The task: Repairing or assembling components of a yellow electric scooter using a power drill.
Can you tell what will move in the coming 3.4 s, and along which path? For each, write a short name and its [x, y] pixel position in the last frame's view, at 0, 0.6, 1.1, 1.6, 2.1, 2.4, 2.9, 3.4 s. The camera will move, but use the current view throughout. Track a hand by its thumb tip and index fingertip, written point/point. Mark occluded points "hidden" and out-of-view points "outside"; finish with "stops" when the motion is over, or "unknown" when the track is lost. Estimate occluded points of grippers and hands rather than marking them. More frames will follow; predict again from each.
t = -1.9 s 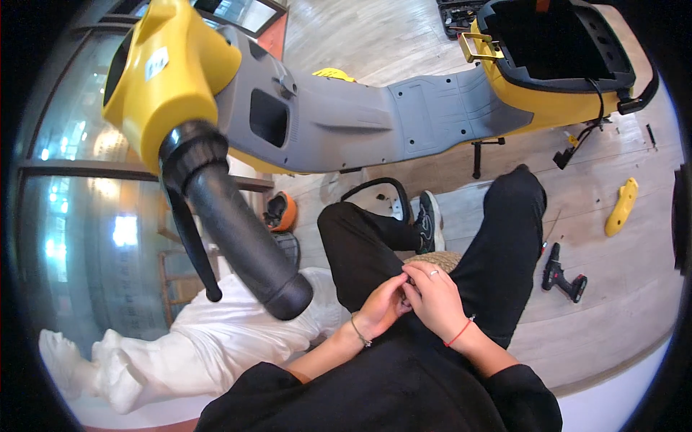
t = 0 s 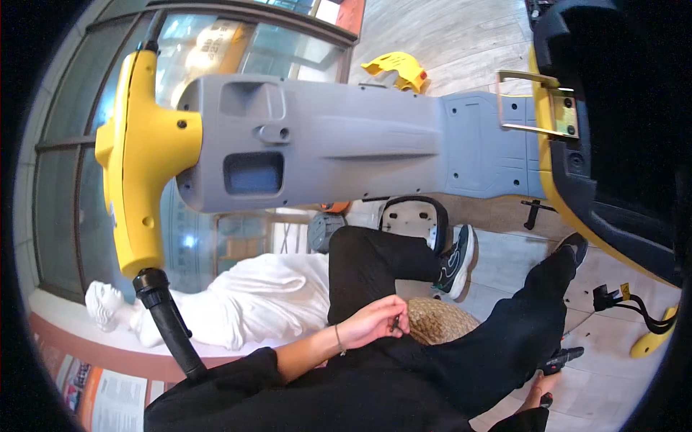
black and red cordless drill: [557, 362] outside [352, 423] [350, 379] [391, 376] [417, 384] [362, 385] [360, 376]
small metal screwdriver bit: [396, 323] [378, 331] [342, 332] [296, 329] [298, 320] [308, 317] [277, 319] [305, 312]
left hand: [395, 307]/[398, 314] [376, 298]/[371, 307] [291, 289]/[290, 302] [289, 292]/[287, 309] [291, 292]/[294, 307] [307, 296]/[303, 311] [276, 294]/[277, 315] [291, 317]/[320, 311]
right hand: [542, 370]/[557, 365] [509, 425]/[530, 411] [355, 408]/[370, 394] [370, 406]/[390, 378] [395, 396]/[402, 385] [432, 383]/[438, 375] [375, 396]/[390, 370] [374, 387]/[394, 365]

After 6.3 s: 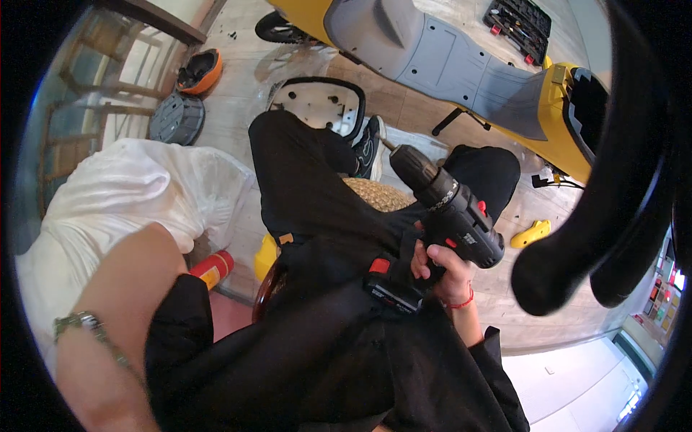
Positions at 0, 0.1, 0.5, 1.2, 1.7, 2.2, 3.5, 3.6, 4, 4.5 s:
black and red cordless drill: [449, 219] [421, 215] [436, 239] [419, 230] [462, 252] [444, 225] [435, 151] [423, 110] [396, 90] [367, 83]
small metal screwdriver bit: [387, 144] [342, 149] [322, 156] [315, 151] [333, 144] [356, 136] [376, 41] [365, 35] [323, 17] [285, 3]
right hand: [416, 255]/[401, 227] [408, 256]/[391, 228] [392, 268]/[387, 261] [389, 265]/[373, 240] [394, 260]/[387, 269] [415, 254]/[406, 261] [432, 175]/[432, 141] [424, 150]/[418, 134] [402, 127]/[387, 111] [370, 117]/[353, 106]

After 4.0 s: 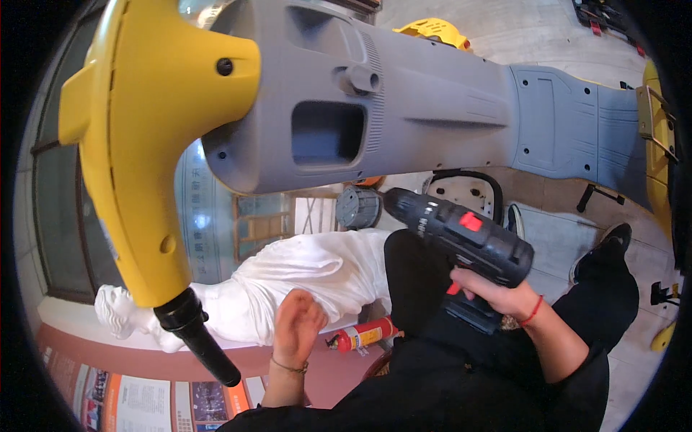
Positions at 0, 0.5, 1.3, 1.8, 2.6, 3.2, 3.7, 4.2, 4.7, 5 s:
black and red cordless drill: [465, 238] [447, 228] [361, 164] [416, 138] [417, 153] [406, 158] [384, 173] [504, 210] [578, 104] [580, 96]
small metal screwdriver bit: [378, 193] [360, 180] hidden hidden hidden hidden hidden hidden hidden hidden
left hand: [293, 302]/[304, 293] [280, 196]/[242, 170] [334, 161]/[282, 145] [359, 160]/[293, 143] [362, 149]/[285, 146] [345, 157]/[285, 151] [364, 164]/[306, 145] [331, 140]/[266, 130] [327, 142]/[264, 125] [327, 141]/[262, 125]
right hand: [456, 279]/[453, 260] [432, 268]/[429, 253] [376, 235]/[361, 196] [407, 215]/[390, 185] [405, 222]/[379, 189] [394, 213]/[368, 190] [361, 198]/[347, 174] [533, 207]/[522, 180] [642, 239]/[641, 211] [645, 278]/[647, 254]

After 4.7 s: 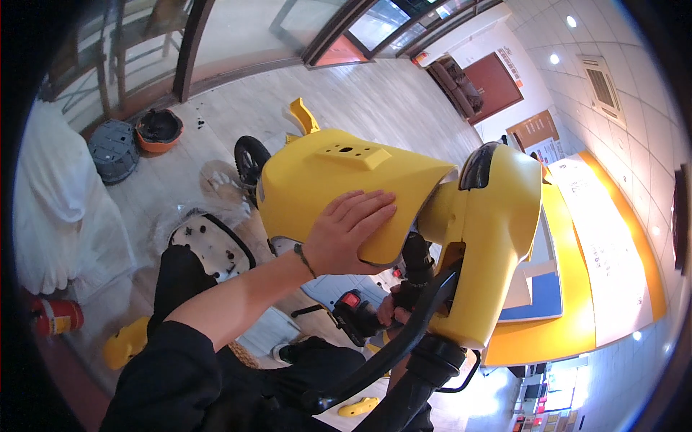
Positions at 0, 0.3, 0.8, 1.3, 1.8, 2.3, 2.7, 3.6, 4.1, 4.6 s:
black and red cordless drill: [400, 297] [403, 296] [403, 291] [402, 282] [403, 283] [401, 280] [407, 281] [412, 277] [316, 309] [297, 295]
left hand: [388, 258]/[394, 206] [390, 258]/[396, 206] [370, 243]/[382, 199] [359, 236]/[370, 185] [372, 256]/[361, 178] [378, 264]/[366, 177] [379, 259]/[363, 176] [349, 240]/[366, 183] [347, 225]/[360, 158] [366, 236]/[372, 177]
right hand: [404, 345]/[408, 337] [404, 356]/[408, 349] [376, 301]/[381, 293] [384, 308]/[390, 288] [387, 310]/[380, 294] [384, 306]/[377, 308] [389, 311]/[382, 315] [393, 301]/[394, 288] [305, 323]/[303, 312] [294, 306]/[283, 304]

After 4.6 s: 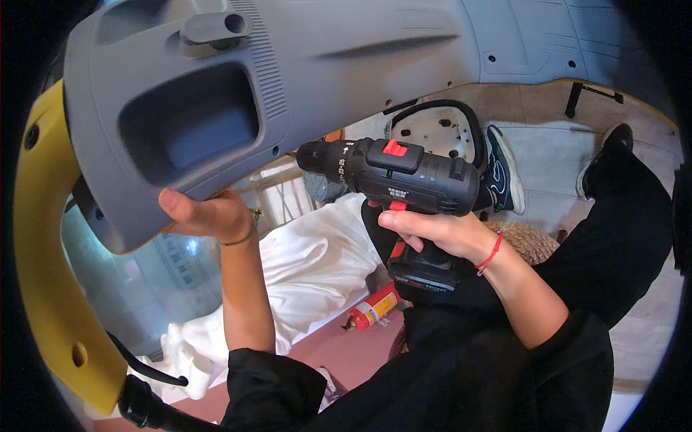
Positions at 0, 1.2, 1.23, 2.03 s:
black and red cordless drill: [402, 180] [383, 159] [382, 160] [383, 149]
left hand: [167, 192]/[138, 168] [157, 207]/[186, 153] [157, 208]/[185, 153] [153, 200]/[138, 160]
right hand: [385, 218]/[387, 216] [411, 201]/[400, 164] [414, 198]/[401, 162] [397, 200]/[392, 184]

